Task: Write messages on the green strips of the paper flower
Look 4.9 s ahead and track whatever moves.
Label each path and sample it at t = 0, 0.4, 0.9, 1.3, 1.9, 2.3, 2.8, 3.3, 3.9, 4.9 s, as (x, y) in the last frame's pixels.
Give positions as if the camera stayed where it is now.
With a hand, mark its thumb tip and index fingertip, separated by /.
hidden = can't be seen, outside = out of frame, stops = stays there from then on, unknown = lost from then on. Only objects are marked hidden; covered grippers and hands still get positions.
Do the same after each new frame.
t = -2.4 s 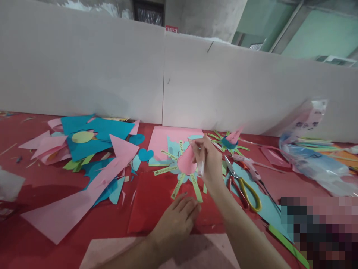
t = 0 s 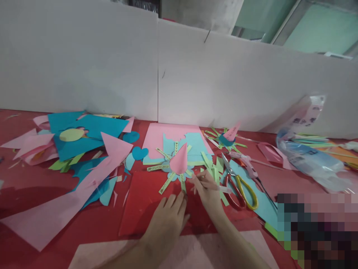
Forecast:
left hand: (186, 212)/(187, 200) (186, 211)/(186, 198) (185, 211)/(187, 198) (185, 212)/(186, 201) (184, 212)/(185, 205) (183, 214)/(184, 206) (183, 213)/(185, 207) (183, 213)/(184, 207) (183, 214)/(184, 211) (188, 223)/(184, 208)
right hand: (193, 176)/(197, 182) (190, 179)/(195, 189) (190, 180)/(195, 189) (193, 178)/(197, 188) (190, 181)/(197, 190) (193, 179)/(197, 189) (190, 180)/(198, 191) stops

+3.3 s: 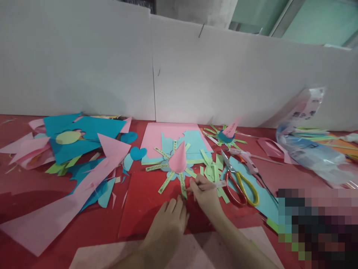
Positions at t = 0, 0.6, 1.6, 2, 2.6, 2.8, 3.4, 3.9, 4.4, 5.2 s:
left hand: (182, 212)/(184, 206) (183, 213)/(184, 210) (188, 221)/(184, 207) (188, 221)/(184, 207) (187, 221)/(185, 208) (187, 221)/(185, 209) (187, 219)/(184, 208) (187, 219)/(184, 208) (186, 220)/(184, 208) (188, 222)/(184, 207)

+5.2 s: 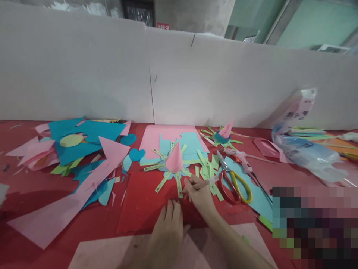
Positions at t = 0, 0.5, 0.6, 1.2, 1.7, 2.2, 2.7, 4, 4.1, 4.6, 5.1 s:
pale pink pen: (201, 185) (200, 186) (199, 187) (199, 186) (200, 186) (200, 186) (200, 185) (233, 175) (234, 175) (233, 176) (226, 175)
left hand: (183, 218)/(180, 205) (182, 216)/(180, 205) (182, 216)/(180, 205) (182, 217)/(180, 206) (181, 217)/(179, 205) (182, 217)/(180, 205) (181, 217)/(180, 205) (178, 139)/(175, 142) (177, 137)/(175, 140) (180, 139)/(179, 141) (174, 163)/(172, 155)
right hand: (185, 179)/(191, 190) (184, 181)/(190, 191) (183, 182)/(190, 192) (183, 182)/(190, 192) (184, 181)/(189, 192) (184, 181)/(189, 192) (184, 181)/(189, 192) (217, 164)/(219, 178) (218, 164)/(220, 178) (216, 165)/(218, 177) (209, 165)/(211, 177)

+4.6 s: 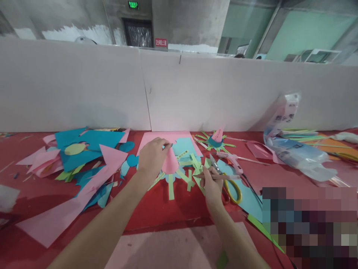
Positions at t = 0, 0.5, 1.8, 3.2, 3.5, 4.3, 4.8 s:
pale pink pen: (218, 177) (213, 176) (189, 177) (187, 174) (187, 174) (185, 175) (184, 175)
left hand: (169, 144)/(170, 147) (164, 166)/(164, 159) (177, 209)/(174, 190) (177, 210)/(174, 195) stops
right hand: (204, 167)/(206, 178) (197, 168)/(200, 178) (176, 168)/(177, 176) (175, 169)/(178, 178) (176, 169)/(178, 177) (172, 171)/(176, 179) (173, 171)/(178, 178)

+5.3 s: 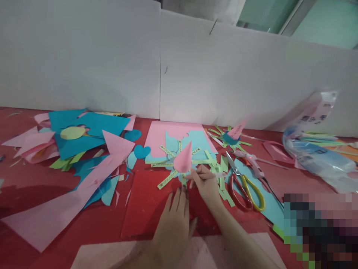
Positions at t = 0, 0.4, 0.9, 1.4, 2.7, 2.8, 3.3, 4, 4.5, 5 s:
pale pink pen: (206, 176) (207, 176) (211, 176) (209, 181) (207, 180) (208, 180) (207, 180) (206, 180) (214, 183) (201, 153)
right hand: (193, 170)/(196, 180) (191, 170)/(197, 180) (197, 168)/(200, 179) (196, 170)/(199, 181) (191, 173)/(197, 183) (193, 172)/(199, 183) (191, 173)/(198, 185) (191, 174)/(198, 185) (203, 163)/(199, 159) (191, 138)/(188, 138)

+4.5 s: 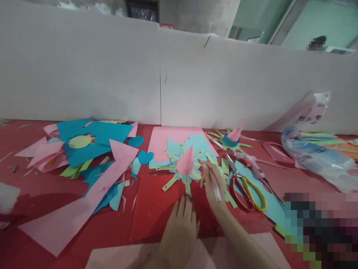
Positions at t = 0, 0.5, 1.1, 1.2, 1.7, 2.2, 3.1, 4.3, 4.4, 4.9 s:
pale pink pen: (215, 185) (202, 157) (221, 173) (220, 178) (215, 187) stops
right hand: (204, 166)/(200, 162) (191, 143)/(189, 144) (213, 164)/(207, 161) (211, 168)/(204, 167) (201, 174)/(194, 174) (201, 174)/(196, 178) (198, 177)/(203, 186) (197, 179)/(206, 189) stops

